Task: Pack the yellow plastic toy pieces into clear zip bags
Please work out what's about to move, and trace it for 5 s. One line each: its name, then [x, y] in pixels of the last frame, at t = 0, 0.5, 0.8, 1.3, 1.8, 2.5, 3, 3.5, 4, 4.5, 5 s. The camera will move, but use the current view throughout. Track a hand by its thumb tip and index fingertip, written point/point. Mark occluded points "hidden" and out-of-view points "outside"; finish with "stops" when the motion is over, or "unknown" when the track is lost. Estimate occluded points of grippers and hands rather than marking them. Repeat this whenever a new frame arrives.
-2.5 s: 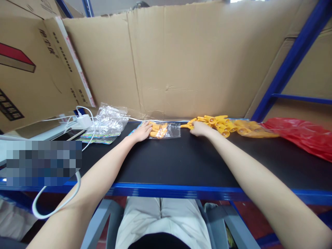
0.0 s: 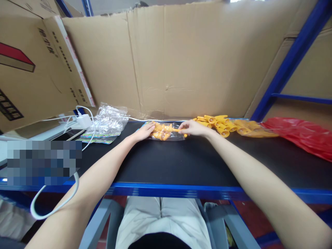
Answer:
clear zip bag full of yellow toys: [164, 131] [165, 132] [166, 132] [164, 132] [162, 132] [159, 133] [160, 139] [160, 144] [162, 146] [163, 148] [165, 149]
left hand: [155, 126]/[157, 124] [158, 126]/[159, 122] [158, 128]/[158, 123] [152, 120]/[156, 121] [153, 122]/[154, 121] [149, 128]/[155, 123] [150, 125]/[151, 124] [153, 126]/[154, 126] [153, 129]/[151, 132] [152, 126]/[150, 127] [152, 133]/[153, 130]
right hand: [179, 133]/[179, 133] [174, 134]/[171, 132] [176, 132]/[175, 129] [172, 132]/[171, 131] [172, 133]/[171, 132] [175, 130]/[176, 132] [182, 121]/[187, 131] [177, 132]/[181, 134] [176, 129]/[177, 129] [177, 130]/[178, 129] [177, 131]/[177, 130]

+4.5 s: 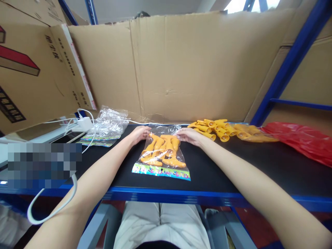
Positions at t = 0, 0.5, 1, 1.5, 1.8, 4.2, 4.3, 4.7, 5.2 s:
clear zip bag full of yellow toys: [162, 151] [164, 153] [163, 151] [161, 151] [161, 152] hidden hidden hidden [249, 128]
left hand: [152, 130]/[150, 131] [152, 136]/[153, 134] [146, 137]/[149, 140] [150, 134]/[151, 137] [152, 131]/[153, 133] [147, 131]/[151, 132] stops
right hand: [176, 134]/[178, 133] [177, 135]/[177, 134] [183, 138]/[180, 140] [174, 133]/[180, 140] [172, 129]/[175, 132] unknown

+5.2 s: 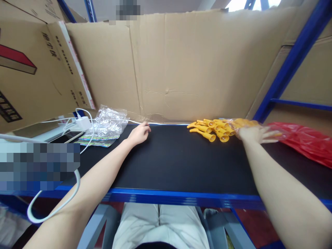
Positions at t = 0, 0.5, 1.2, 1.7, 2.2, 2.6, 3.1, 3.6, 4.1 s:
clear zip bag with colorful header: [106, 126] [106, 126] [108, 123] [142, 116] [153, 126] [162, 132] [161, 131] [162, 132] [158, 132]
left hand: [147, 131]/[150, 133] [129, 131]/[126, 121] [124, 129]/[122, 120] [148, 133]/[160, 122] [156, 137]/[158, 132] [157, 140]/[163, 137] [155, 137]/[160, 136] [153, 135]/[158, 134] [153, 135]/[151, 134]
right hand: [246, 127]/[257, 123] [208, 114]/[205, 113] [197, 133]/[198, 135] [197, 134]/[198, 136] [190, 133]/[188, 129] [182, 134]/[176, 126] [179, 136]/[174, 134] [181, 136]/[182, 140] [200, 131]/[200, 132]

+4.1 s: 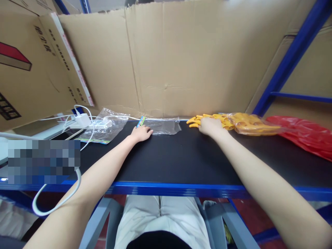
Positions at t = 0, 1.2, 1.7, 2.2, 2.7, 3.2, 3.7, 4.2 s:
clear zip bag with colorful header: [159, 127] [159, 127] [159, 127] [159, 127] [158, 127] [158, 128] [153, 129] [151, 130]
yellow plastic toy piece: hidden [183, 116] [186, 132] [189, 131] [184, 129] [177, 131] [172, 131] [174, 128]
right hand: [199, 126]/[199, 127] [189, 122]/[190, 118] [193, 131]/[192, 129] [198, 136]/[195, 134] [191, 132]/[188, 129] [185, 135]/[183, 132] [179, 134]/[178, 130] [179, 130]/[178, 128]

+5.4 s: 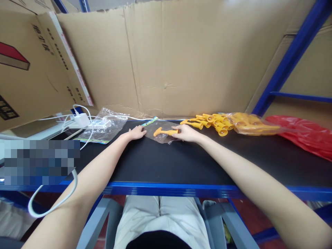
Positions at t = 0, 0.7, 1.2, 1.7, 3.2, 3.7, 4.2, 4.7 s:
clear zip bag with colorful header: [161, 131] [170, 134] [168, 133] [167, 131] [159, 126] stops
yellow plastic toy piece: [166, 132] [164, 132] [159, 131] [158, 132] [151, 131] stops
left hand: [146, 130]/[145, 127] [146, 124]/[148, 125] [147, 125]/[150, 126] [154, 129]/[157, 129] [147, 126]/[146, 130] [148, 126]/[146, 132] [149, 126]/[148, 130] [149, 126]/[148, 129]
right hand: [172, 136]/[171, 128] [172, 137]/[170, 129] [170, 136]/[167, 129] [170, 135]/[166, 127] [212, 128]/[212, 127] [213, 129]/[213, 126] unknown

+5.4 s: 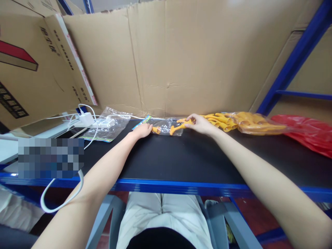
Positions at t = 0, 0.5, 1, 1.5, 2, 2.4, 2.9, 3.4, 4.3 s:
clear zip bag with colorful header: [162, 127] [166, 129] [171, 133] [175, 135] [175, 135] [175, 134] [168, 130] [161, 129] [161, 129]
yellow plastic toy piece: [155, 130] [158, 133] [166, 137] [169, 139] [169, 138] [168, 138] [160, 135] [156, 134] [156, 134]
yellow plastic toy piece: [181, 127] [176, 129] [174, 131] [175, 129] [175, 128] [175, 127] [163, 124] [159, 124] [159, 124]
left hand: [153, 125]/[151, 129] [156, 128]/[155, 132] [164, 130]/[165, 125] [169, 133]/[170, 128] [169, 132]/[170, 128] [168, 132]/[169, 128] [157, 128]/[156, 131] [156, 127]/[157, 125] [156, 127]/[156, 125]
right hand: [186, 124]/[187, 121] [180, 131]/[179, 130] [177, 134]/[174, 133] [178, 131]/[176, 126] unknown

